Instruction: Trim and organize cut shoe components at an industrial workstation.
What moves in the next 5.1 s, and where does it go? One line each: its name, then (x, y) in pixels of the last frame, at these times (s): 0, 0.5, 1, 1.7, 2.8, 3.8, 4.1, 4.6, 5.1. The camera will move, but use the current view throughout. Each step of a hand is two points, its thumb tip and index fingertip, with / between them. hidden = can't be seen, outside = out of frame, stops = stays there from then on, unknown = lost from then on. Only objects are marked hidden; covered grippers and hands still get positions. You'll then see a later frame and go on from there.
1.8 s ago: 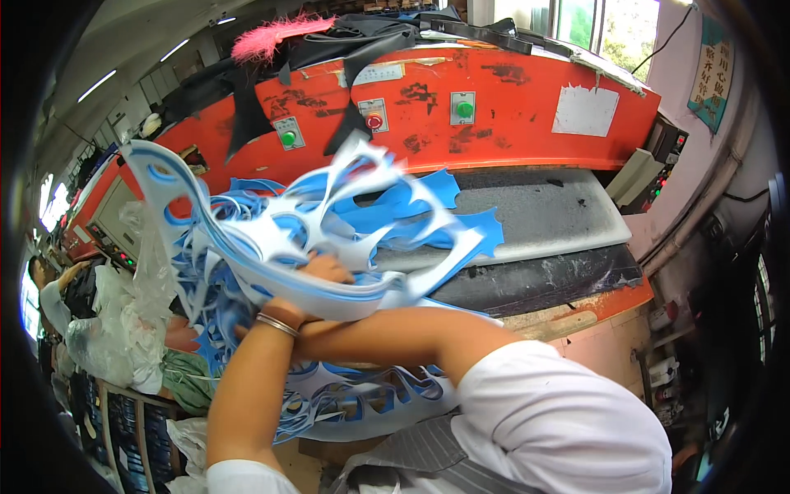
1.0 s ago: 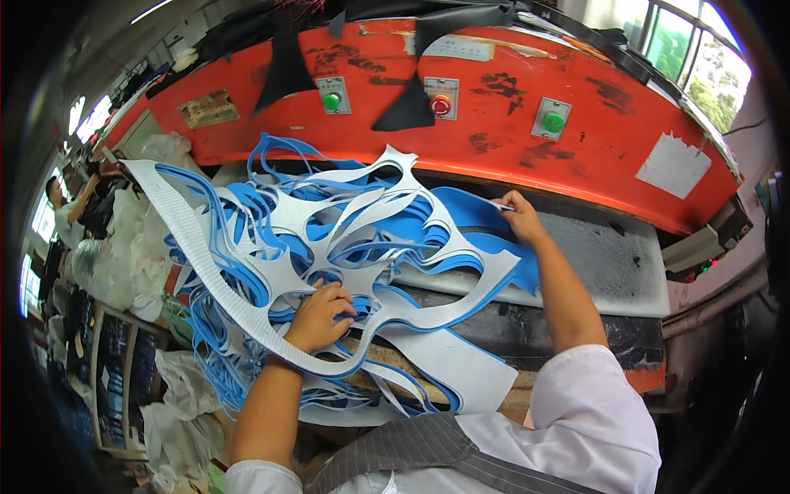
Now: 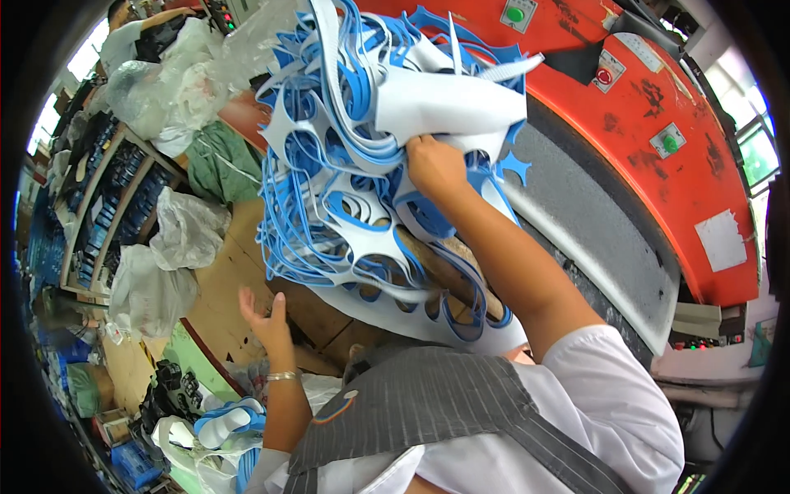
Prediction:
bundle of blue and white foam offcuts: (383, 161) (377, 163) (405, 140) (412, 125) (408, 143) (444, 157) (438, 148) (347, 32) (291, 44)
large clear plastic bag: (253, 49) (253, 49) (253, 49) (253, 49) (253, 49) (253, 49) (245, 22) (177, 4) (164, 16)
jagged blue and white foam scrap strip: hidden hidden hidden hidden hidden hidden hidden (408, 48) (384, 49)
left hand: (284, 299)/(257, 286) (241, 203)/(248, 176) (493, 96)/(490, 103) (508, 39)/(508, 50) outside (249, 83)/(234, 66) (227, 61)/(233, 64) (195, 27)/(203, 30) (184, 41)/(195, 38)
right hand: (416, 154)/(418, 150) (403, 150)/(404, 147) (518, 244)/(524, 210) (560, 181)/(560, 176) (424, 155)/(491, 131) (440, 165)/(491, 175) (460, 104)/(513, 120) (240, 26)/(254, 10) (216, 99)/(214, 89)

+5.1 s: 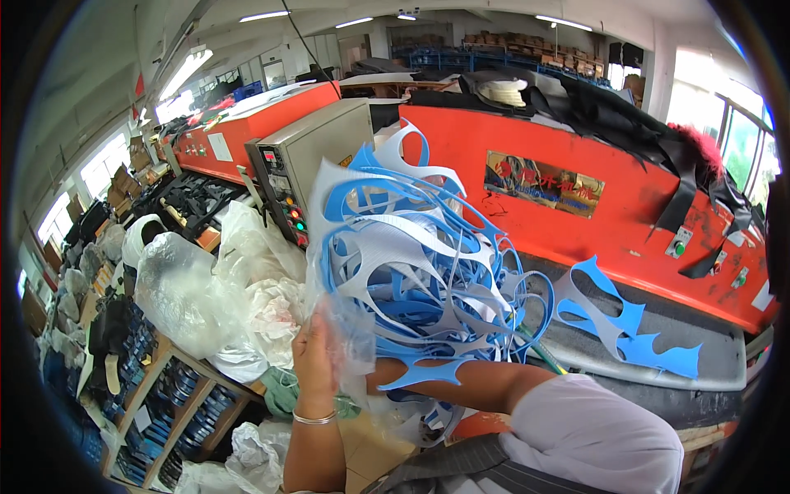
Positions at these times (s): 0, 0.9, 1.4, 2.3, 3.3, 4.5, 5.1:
bundle of blue and white foam offcuts: (413, 272) (430, 314) (413, 317) (413, 317) hidden hidden hidden
large clear plastic bag: (339, 321) (372, 273) (396, 276) (350, 290) (394, 301) (400, 281) (502, 275)
jagged blue and white foam scrap strip: (611, 321) (611, 321) (613, 310) (429, 361) (426, 348) hidden hidden
left hand: (317, 313)/(327, 300) (344, 392)/(327, 368) (363, 413)/(352, 399) (206, 349)/(211, 343) (368, 424)/(369, 425) (307, 357)/(248, 350) (574, 439)/(577, 411)
right hand: (364, 376)/(351, 358) (326, 345)/(324, 331) (573, 324)/(591, 279) (322, 375)/(315, 367) (441, 346)/(457, 319) (530, 380)/(539, 364) (706, 280)/(701, 287)

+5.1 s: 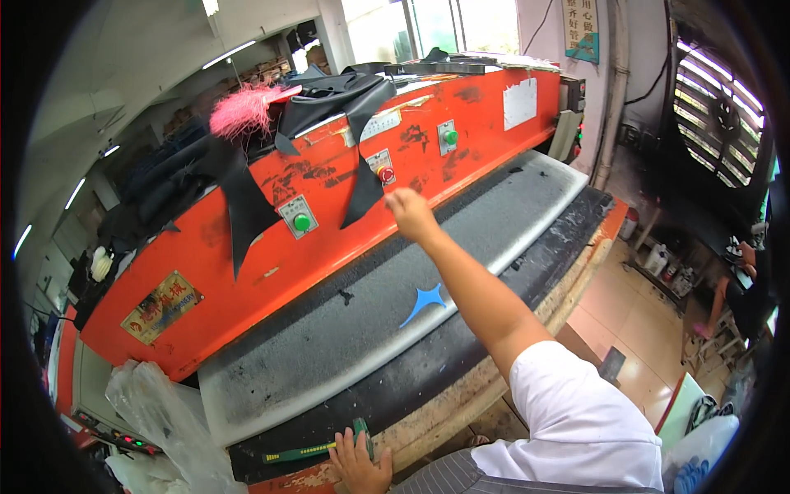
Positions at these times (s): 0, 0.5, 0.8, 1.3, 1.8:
left hand: (388, 452)/(362, 433) (387, 429)/(363, 409) (411, 380)/(402, 344) (531, 339)/(535, 315) outside
right hand: (387, 197)/(391, 206) (356, 184)/(359, 186) (433, 241)/(432, 234) (545, 438)/(547, 439) outside

